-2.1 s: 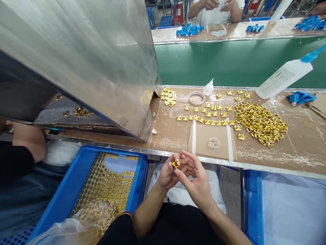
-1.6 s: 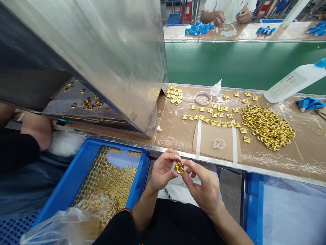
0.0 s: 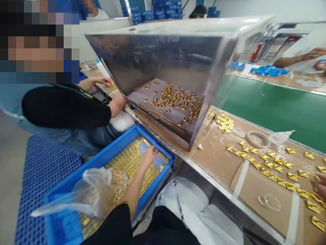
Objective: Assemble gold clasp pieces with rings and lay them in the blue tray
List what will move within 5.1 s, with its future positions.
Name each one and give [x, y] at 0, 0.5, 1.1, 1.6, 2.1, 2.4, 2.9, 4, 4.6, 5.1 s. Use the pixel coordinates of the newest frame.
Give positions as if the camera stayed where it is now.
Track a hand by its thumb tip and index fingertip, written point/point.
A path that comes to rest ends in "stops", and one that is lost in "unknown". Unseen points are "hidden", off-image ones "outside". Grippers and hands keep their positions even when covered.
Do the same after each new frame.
square gold clasp piece: hidden hidden [153, 153] [232, 186] [247, 196] [245, 196] [248, 198] stops
thin wooden applicator stick: hidden hidden hidden [279, 207] [278, 201] [277, 203] [281, 205] [267, 205] [264, 205] [262, 204]
left hand: [157, 151]/[158, 150] [160, 155]/[159, 151] [155, 155]/[156, 153] [234, 189]/[235, 185] [251, 202]/[249, 195] [250, 202]/[251, 197] [251, 205]/[252, 199] [257, 208]/[252, 201] [256, 207]/[253, 201] [254, 206]/[253, 201]

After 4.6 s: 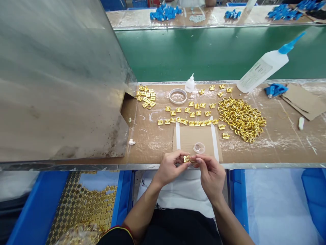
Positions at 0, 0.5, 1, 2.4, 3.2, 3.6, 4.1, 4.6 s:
thin wooden applicator stick: [194, 159] [193, 159] [192, 159] [208, 150] [203, 148] [205, 147] [198, 159] [194, 159]
right hand: [198, 157]/[194, 157] [194, 158]/[193, 159] [194, 158]/[193, 161] [215, 149]/[210, 151] [203, 145]/[198, 147] [208, 145]/[204, 147] [207, 156]/[203, 157] [197, 160]/[195, 160]

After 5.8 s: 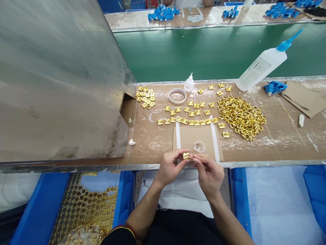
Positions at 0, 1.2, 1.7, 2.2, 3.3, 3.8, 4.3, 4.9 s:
thin wooden applicator stick: [192, 158] [193, 157] [193, 157] [192, 157] [192, 157] [193, 158] [193, 158] [208, 147]
right hand: [194, 158]/[191, 158] [196, 158]/[192, 159] [196, 157]/[191, 158] [197, 157]/[191, 159] [195, 158]/[191, 160] [195, 158]/[191, 160] [195, 158]/[191, 159] [214, 146]/[206, 148]

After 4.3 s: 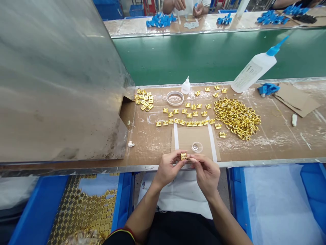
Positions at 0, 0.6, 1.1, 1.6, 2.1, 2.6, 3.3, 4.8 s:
thin wooden applicator stick: [190, 158] [204, 147] [200, 147] [199, 146] [209, 150] [194, 158] stops
right hand: [193, 158]/[188, 159] [210, 146]/[203, 148] [201, 144]/[196, 148] [202, 143]/[196, 147] [218, 146]/[208, 148] [201, 153]/[194, 156] [198, 155]/[191, 156] [198, 156]/[191, 157]

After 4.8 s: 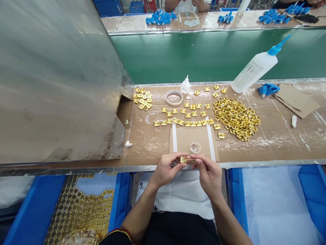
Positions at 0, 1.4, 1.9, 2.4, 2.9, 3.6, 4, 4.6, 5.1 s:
thin wooden applicator stick: [191, 160] [191, 159] [191, 159] [192, 159] [191, 159] [190, 160] [190, 160] [198, 148] [201, 148]
right hand: [196, 157]/[189, 158] [196, 156]/[189, 158] [197, 157]/[190, 158] [197, 157]/[190, 159] [197, 159]/[189, 160] [197, 160]/[188, 161] [198, 159]/[189, 159] [202, 149]/[193, 147] [208, 147]/[200, 147]

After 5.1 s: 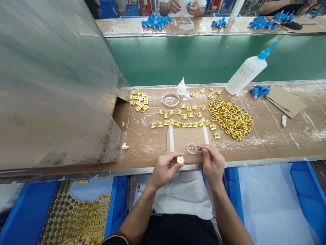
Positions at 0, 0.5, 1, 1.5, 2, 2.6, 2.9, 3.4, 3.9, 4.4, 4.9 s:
thin wooden applicator stick: [198, 149] [193, 160] [188, 159] stops
right hand: [204, 147]/[197, 148] [201, 160]/[193, 158] [195, 159]/[187, 158] [194, 159]/[186, 158] [194, 159]/[186, 159] [193, 160]/[187, 159] [194, 160]/[186, 159] [192, 161]/[185, 159] stops

